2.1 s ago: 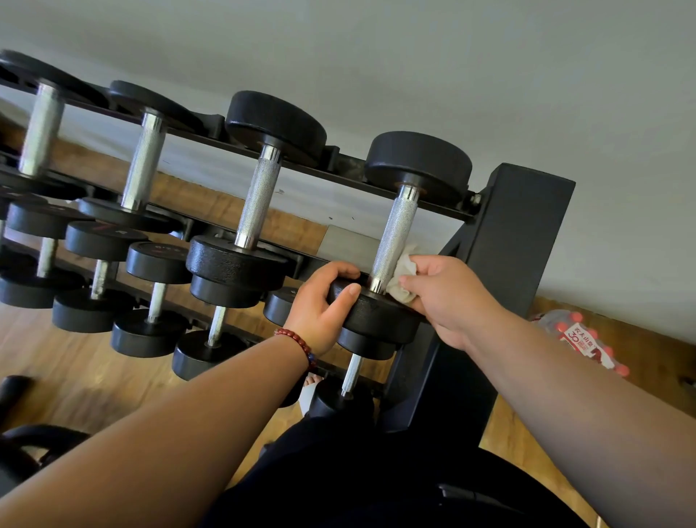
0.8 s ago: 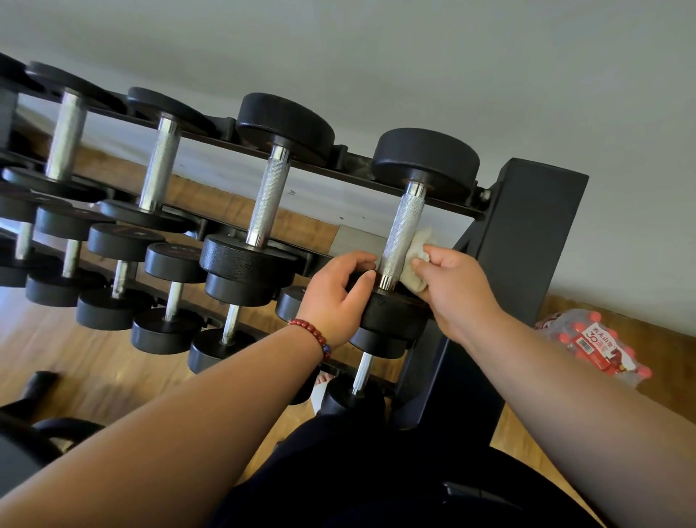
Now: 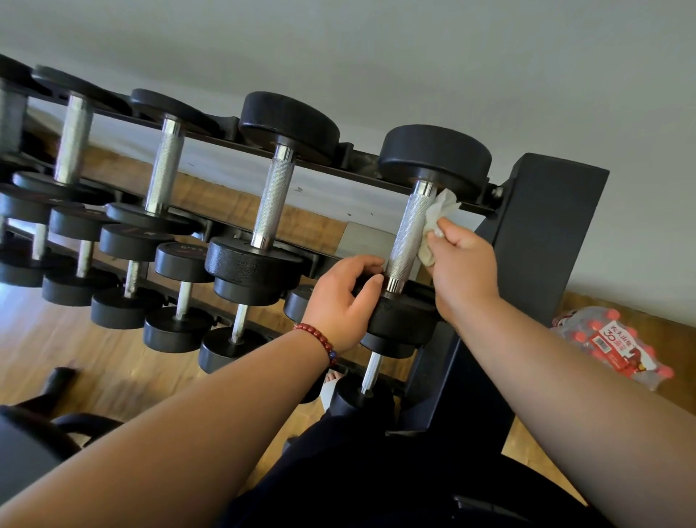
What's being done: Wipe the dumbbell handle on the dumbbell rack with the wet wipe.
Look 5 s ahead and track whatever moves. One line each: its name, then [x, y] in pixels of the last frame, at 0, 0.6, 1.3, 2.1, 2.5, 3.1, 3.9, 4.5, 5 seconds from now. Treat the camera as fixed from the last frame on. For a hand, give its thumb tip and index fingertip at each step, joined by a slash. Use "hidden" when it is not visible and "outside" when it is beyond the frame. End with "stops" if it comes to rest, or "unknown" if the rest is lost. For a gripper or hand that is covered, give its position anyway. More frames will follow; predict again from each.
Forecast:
white wet wipe: [437, 220] [435, 233] [432, 246] [431, 230] [429, 237] [438, 211] [427, 244] [421, 275] [408, 266]
right hand: [427, 230]/[429, 210] [432, 236]/[450, 187] [428, 235]/[428, 226] [427, 220]/[431, 209] [424, 228]/[430, 216] [433, 200]/[439, 194] [421, 235]/[430, 228] [415, 266]/[416, 259] [412, 259]/[411, 250]

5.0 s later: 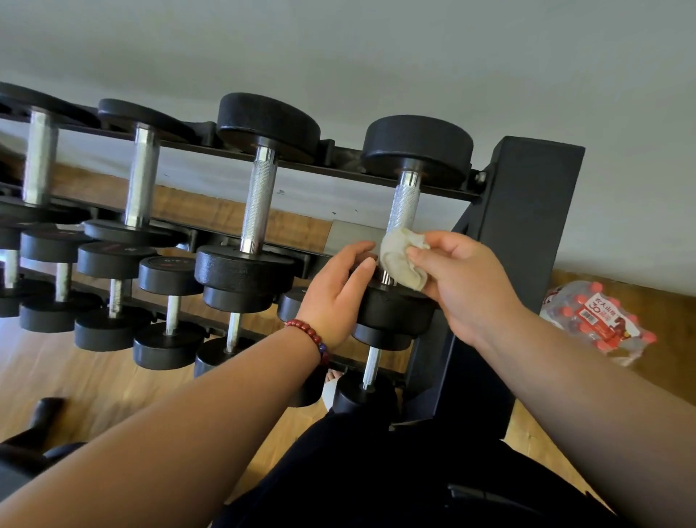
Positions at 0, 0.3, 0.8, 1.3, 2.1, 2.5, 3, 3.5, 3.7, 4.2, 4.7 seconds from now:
white wet wipe: [401, 257] [379, 245] [351, 231] [373, 248] [373, 253] [372, 255] [377, 246] [376, 250] [372, 246] [384, 215] [386, 204]
left hand: [376, 260]/[379, 247] [364, 228]/[375, 227] [363, 224]/[350, 229] [381, 226]/[392, 237] [375, 240]/[385, 252] [371, 244]/[378, 252] [379, 234]/[390, 244] [377, 240]/[387, 249] [372, 232]/[381, 242] [386, 203]/[399, 214] [386, 196]/[399, 204]
right hand: [405, 249]/[403, 240] [385, 235]/[388, 219] [387, 255]/[398, 232] [394, 260]/[398, 244] [396, 263]/[397, 249] [400, 265]/[398, 251] [399, 265]/[401, 249] [393, 267]/[400, 249] [396, 251]/[422, 225] [392, 243]/[420, 221] [394, 245]/[422, 222]

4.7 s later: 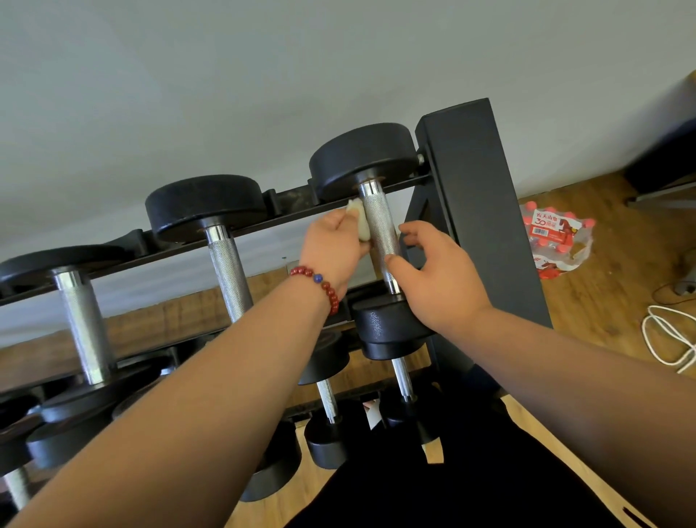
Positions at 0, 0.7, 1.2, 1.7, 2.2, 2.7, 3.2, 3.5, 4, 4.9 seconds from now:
white wet wipe: [359, 219] [360, 223] [358, 220] [366, 215] [366, 218] [368, 223] [363, 213] [362, 235] [371, 246] [371, 262]
left hand: [355, 212]/[371, 212] [358, 216]/[377, 218] [351, 211]/[366, 208] [355, 211]/[368, 209] [356, 211]/[377, 208] [359, 215]/[382, 212] [353, 205]/[375, 202] [356, 231]/[373, 229] [369, 238]/[385, 241] [369, 253]/[385, 252]
right hand: [389, 251]/[399, 218] [388, 254]/[397, 223] [379, 256]/[398, 214] [381, 253]/[397, 222] [384, 255]/[399, 225] [384, 256]/[398, 227] [389, 254]/[406, 224] [389, 255]/[405, 226] [397, 273]/[408, 243] [398, 272]/[409, 242]

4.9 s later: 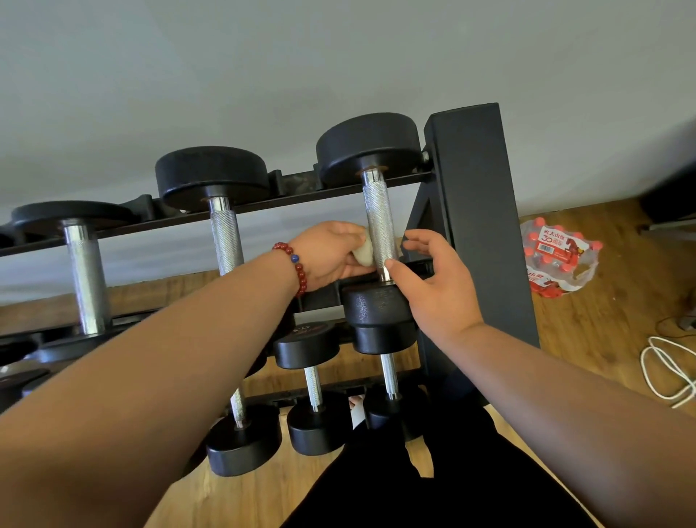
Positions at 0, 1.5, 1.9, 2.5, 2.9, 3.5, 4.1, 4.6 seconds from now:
white wet wipe: [364, 249] [363, 257] [361, 261] [369, 266] [375, 266] [359, 279] [390, 392] [363, 405]
left hand: [363, 241]/[379, 241] [360, 260]/[382, 254] [352, 257]/[369, 258] [361, 254]/[372, 253] [366, 253]/[377, 245] [354, 291]/[357, 257] [383, 428]/[374, 391] [352, 435]/[350, 398]
right hand: [387, 259]/[401, 231] [387, 260]/[400, 233] [390, 259]/[401, 232] [389, 261]/[400, 237] [388, 262]/[399, 236] [386, 310]/[394, 263] [425, 429]/[410, 369] [401, 437]/[387, 381]

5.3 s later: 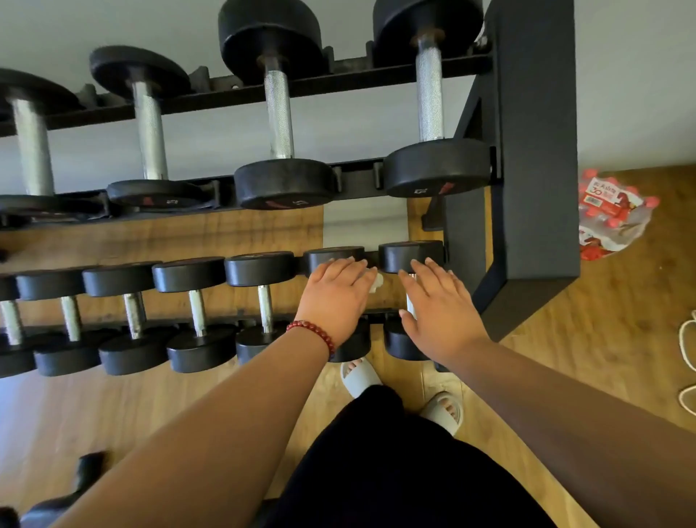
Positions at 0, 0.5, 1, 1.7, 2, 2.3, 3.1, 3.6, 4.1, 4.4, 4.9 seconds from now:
white wet wipe: [376, 281] [392, 301] [387, 297] [399, 299] [397, 301] [398, 296] [413, 296] [408, 291] [408, 290] [410, 295] [406, 287]
left hand: [366, 288]/[375, 254] [381, 307]/[391, 275] [380, 299]/[390, 278] [389, 304]/[397, 286] [388, 306]/[396, 289] [396, 299]/[396, 286] [405, 300]/[413, 278] [401, 314]/[401, 299] [394, 316]/[397, 302] stops
right hand: [399, 303]/[400, 263] [411, 330]/[413, 293] [397, 320]/[405, 294] [397, 321]/[413, 304] [400, 323]/[414, 306] [406, 326]/[422, 309] [416, 307]/[420, 287] [407, 299]/[412, 290] [408, 287]/[409, 284] [411, 293]/[411, 289] [406, 295]/[405, 286]

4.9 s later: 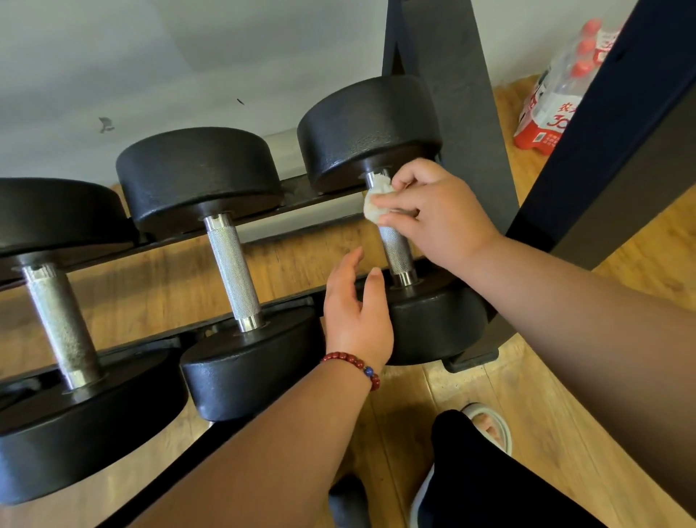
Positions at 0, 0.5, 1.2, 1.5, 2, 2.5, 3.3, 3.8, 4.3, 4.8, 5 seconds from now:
white wet wipe: [378, 200] [380, 216] [383, 202] [381, 203] [382, 194] [384, 192] [383, 190] [390, 216] [393, 234] [390, 230] [387, 224]
left hand: [372, 266]/[362, 240] [375, 268]/[364, 239] [374, 269]/[361, 240] [372, 268]/[361, 240] [373, 269]/[361, 240] [373, 268]/[360, 239] [373, 268]/[360, 240] [370, 268]/[359, 240] [361, 273]/[351, 247] stops
right hand: [382, 217]/[375, 201] [398, 233]/[379, 206] [426, 240]/[370, 214] [424, 242]/[368, 220] [414, 234]/[372, 210] [419, 239]/[370, 213] [405, 239]/[377, 220] [412, 250]/[368, 244] [422, 268]/[382, 270] [409, 248]/[371, 252] [415, 256]/[386, 244]

